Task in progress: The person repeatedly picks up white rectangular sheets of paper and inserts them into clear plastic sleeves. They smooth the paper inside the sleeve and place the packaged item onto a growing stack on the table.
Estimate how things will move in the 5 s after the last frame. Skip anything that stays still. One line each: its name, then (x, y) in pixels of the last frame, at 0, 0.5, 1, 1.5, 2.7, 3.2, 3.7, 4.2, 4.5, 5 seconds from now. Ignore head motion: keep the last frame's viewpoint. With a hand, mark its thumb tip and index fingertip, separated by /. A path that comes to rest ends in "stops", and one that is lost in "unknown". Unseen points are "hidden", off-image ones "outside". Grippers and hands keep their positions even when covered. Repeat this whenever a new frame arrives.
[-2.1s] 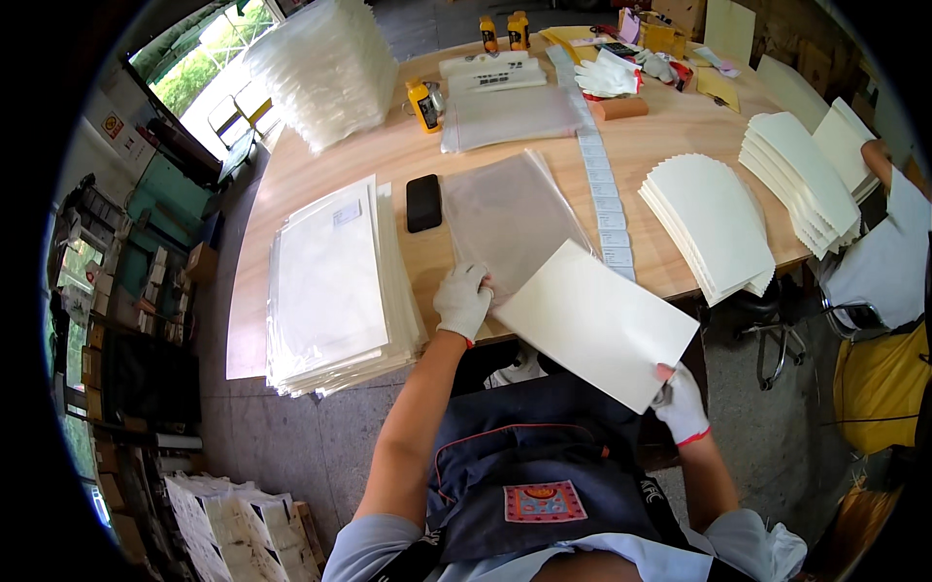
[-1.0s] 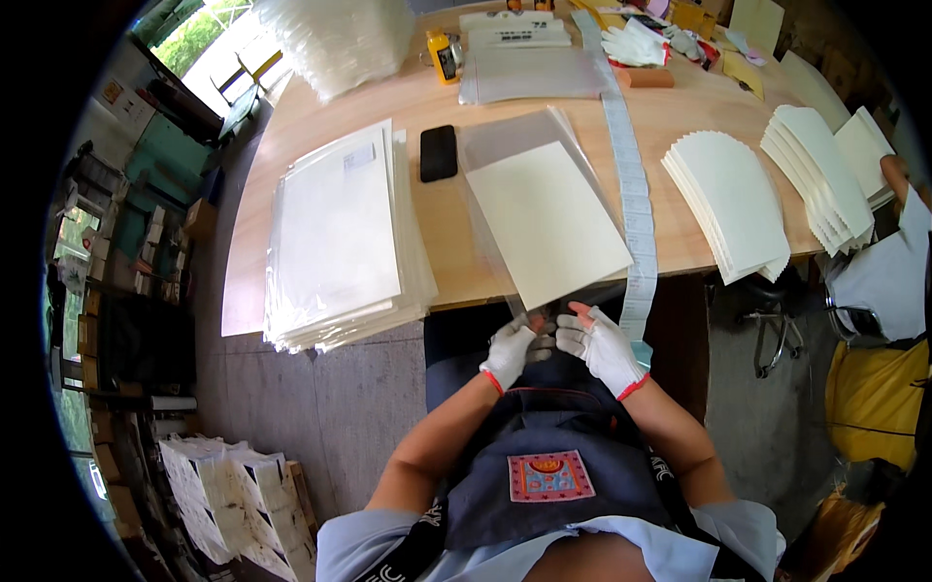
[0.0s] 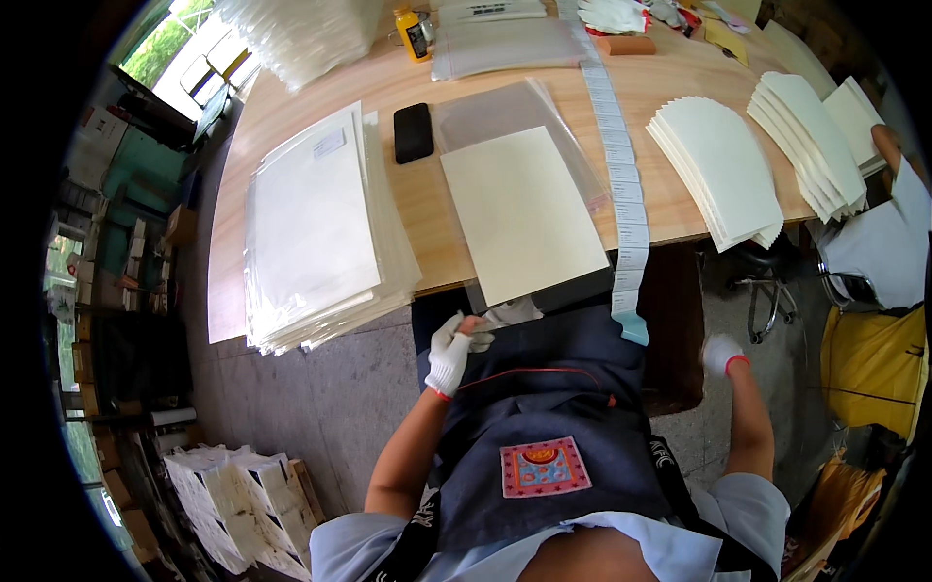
white paper sheet: (523, 214) (517, 214) (505, 217) (504, 217) (508, 275) (504, 274) (302, 213) stops
clear plastic sleeve: (524, 220) (517, 216) (505, 219) (504, 219) (506, 275) (502, 274) (302, 213) stops
small label sticker: hidden hidden hidden hidden (519, 210) (515, 205) (319, 115) (328, 140) stops
left hand: (469, 319)/(476, 323) (481, 308)/(472, 310) (462, 297)/(458, 299) (557, 304)/(564, 296) (466, 359)/(465, 363) (462, 349)/(464, 336) (247, 328)/(249, 315) (301, 364)/(295, 355) (401, 345)/(397, 331) (494, 253)/(489, 232)
right hand: (709, 335)/(710, 335) (592, 277)/(601, 267) (532, 317)/(522, 286) (640, 285)/(644, 280) (534, 195)/(534, 198) (583, 286)/(593, 285) (381, 226)/(413, 235) (607, 221)/(603, 221) (744, 234)/(735, 241) (764, 199)/(761, 201)

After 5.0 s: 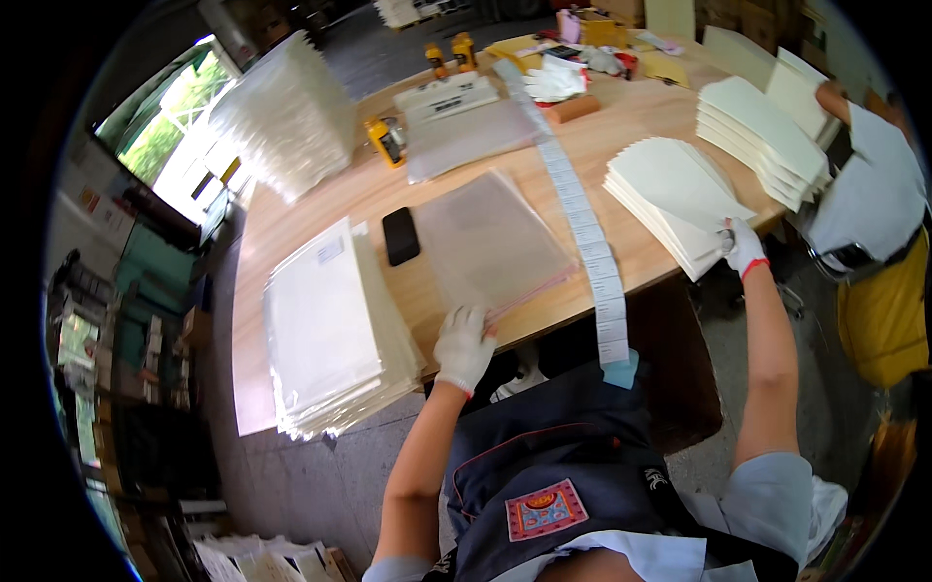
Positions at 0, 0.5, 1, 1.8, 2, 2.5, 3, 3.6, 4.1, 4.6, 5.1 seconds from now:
white paper sheet: (684, 192) (589, 332) (566, 314) (513, 273) (504, 273) (504, 272) (509, 290) (495, 296) stops
clear plastic sleeve: (491, 244) (489, 244) (488, 251) (513, 279) (506, 279) (505, 277) (511, 295) (496, 297) stops
long strip of labels: (578, 211) (578, 211) (578, 211) (578, 211) (578, 211) (578, 211) (578, 211) (578, 211) (578, 211) (586, 235) (565, 210)
small label sticker: hidden hidden hidden hidden hidden hidden hidden hidden hidden (626, 366) (629, 328)
left hand: (488, 334)/(481, 315) (469, 310)/(471, 300) (478, 314)/(466, 297) (531, 364)/(537, 360) (504, 370)/(511, 368) (491, 367)/(499, 370) (482, 393)/(482, 390) (479, 372)/(472, 382) (465, 381)/(467, 375) (599, 352)/(601, 348) (551, 360)/(558, 355)
right hand: (729, 214)/(727, 218) (677, 317)/(660, 315) (625, 353)/(622, 358) (575, 338)/(559, 338) (551, 359)/(542, 359) (509, 374)/(508, 364) (707, 383)/(714, 377) (570, 316)/(581, 310) (542, 355)/(535, 324) (640, 360)/(641, 343) (621, 342)/(626, 335)

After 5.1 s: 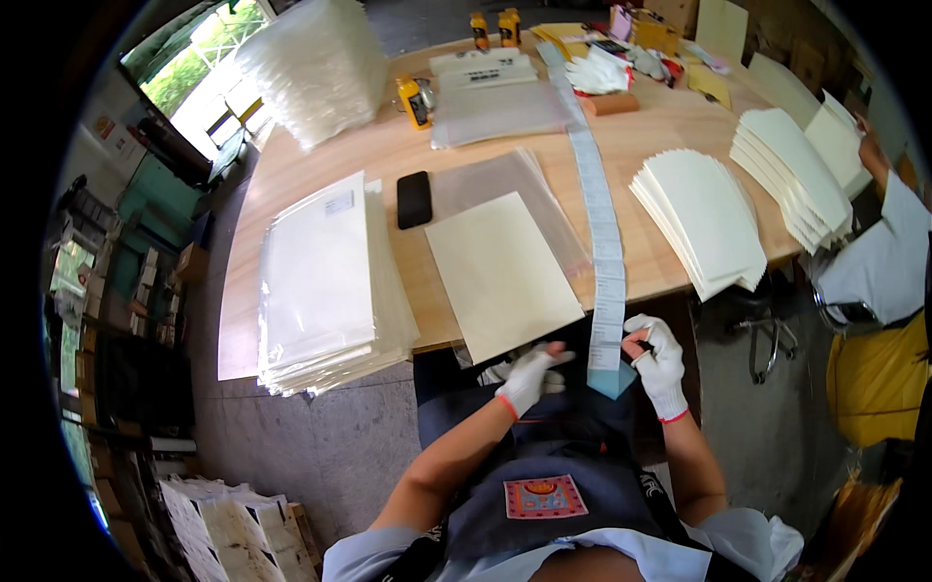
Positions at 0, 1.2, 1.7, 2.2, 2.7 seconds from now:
white paper sheet: (502, 275) (467, 301) (333, 272) (326, 269) (326, 269)
clear plastic sleeve: (501, 276) (468, 301) (332, 272) (324, 268) (324, 268)
small label sticker: (635, 336) (472, 235) (348, 205) (338, 209) (338, 209)
left hand: (550, 351)/(558, 348) (415, 387)/(412, 364) (280, 364)/(265, 342) (383, 405)/(373, 392) (496, 317)/(493, 296)
right hand: (626, 348)/(632, 343) (539, 347)/(541, 354) (399, 282)/(414, 296) (725, 281)/(721, 280) (754, 244)/(749, 246)

